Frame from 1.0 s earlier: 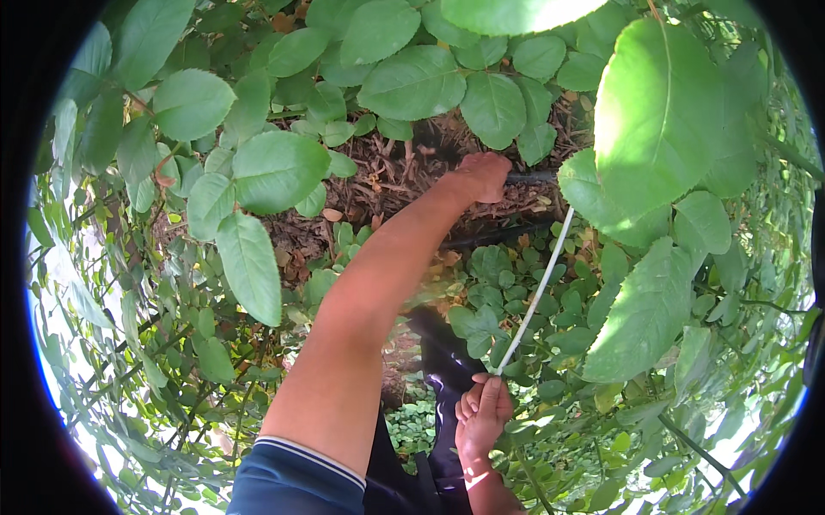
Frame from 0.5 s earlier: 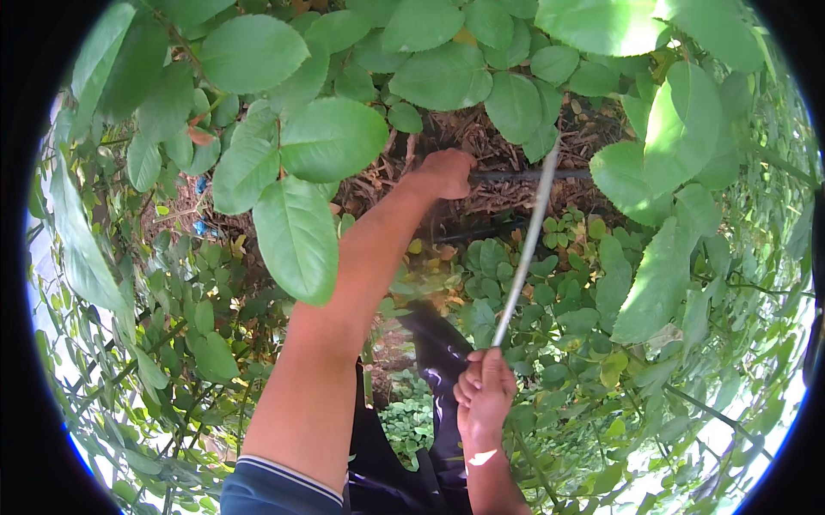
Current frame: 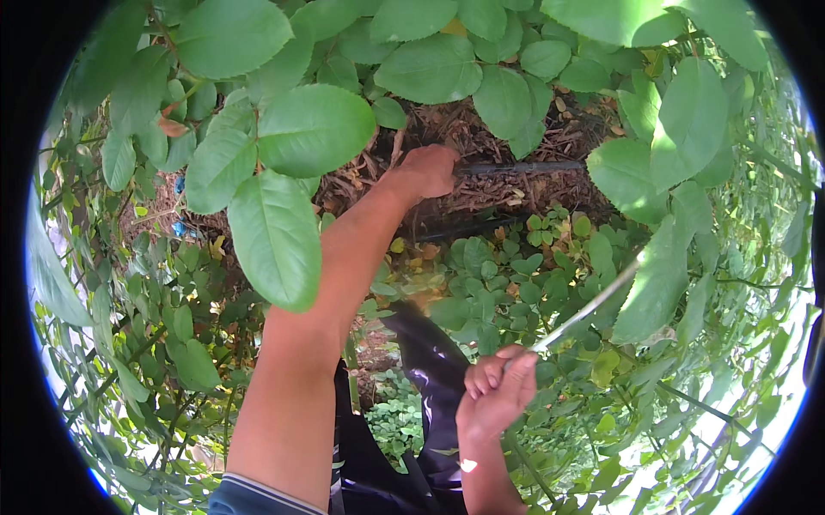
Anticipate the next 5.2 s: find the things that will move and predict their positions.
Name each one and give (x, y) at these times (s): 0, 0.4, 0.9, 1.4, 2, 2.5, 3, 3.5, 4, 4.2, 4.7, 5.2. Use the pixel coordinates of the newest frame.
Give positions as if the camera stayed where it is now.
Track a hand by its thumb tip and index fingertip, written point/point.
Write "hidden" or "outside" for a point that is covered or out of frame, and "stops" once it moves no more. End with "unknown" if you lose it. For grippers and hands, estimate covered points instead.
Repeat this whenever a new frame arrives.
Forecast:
thin white rod: (603, 296) (586, 251) (523, 229) (491, 240) (538, 233) (473, 239) (530, 234) (541, 258) (487, 220) (485, 225) (619, 319) (648, 319)
left hand: (451, 181)/(452, 159) (454, 185)/(452, 160) (457, 175)/(448, 160) (440, 185)/(450, 163) (422, 179)/(429, 161) (402, 170)/(421, 154) (402, 175)/(414, 154) (397, 170)/(409, 151) (394, 172)/(405, 153) (396, 171)/(405, 150) (400, 163)/(407, 153) (393, 160)/(395, 151)
right hand: (505, 341)/(477, 355) (512, 335)/(486, 345) (480, 332)/(460, 348) (468, 336)/(444, 353) (467, 340)/(442, 357) (456, 340)/(434, 359) (478, 351)/(451, 367) (465, 342)/(437, 354) (443, 330)/(421, 346) (445, 328)/(425, 347) (551, 387)/(520, 399) (571, 396)/(545, 403)

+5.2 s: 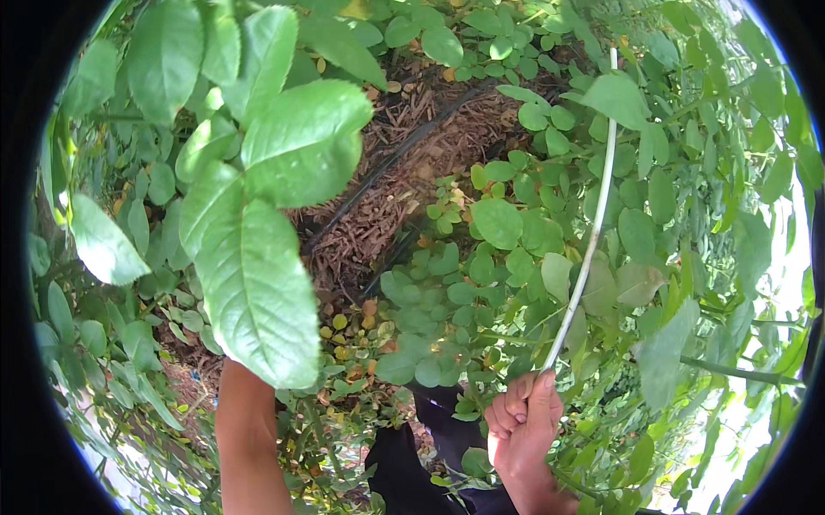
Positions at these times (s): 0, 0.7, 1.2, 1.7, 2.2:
thin white rod: (601, 216) (591, 195) (573, 202) (531, 184) (416, 197)
left hand: (297, 258)/(295, 249) (351, 155)/(342, 151) (342, 149)/(321, 128) (348, 152)/(339, 147) (349, 150)/(338, 149)
right hand: (556, 372)/(525, 398) (551, 374)/(528, 390) (541, 372)/(522, 380) (520, 374)/(500, 378) (423, 361)/(409, 359)

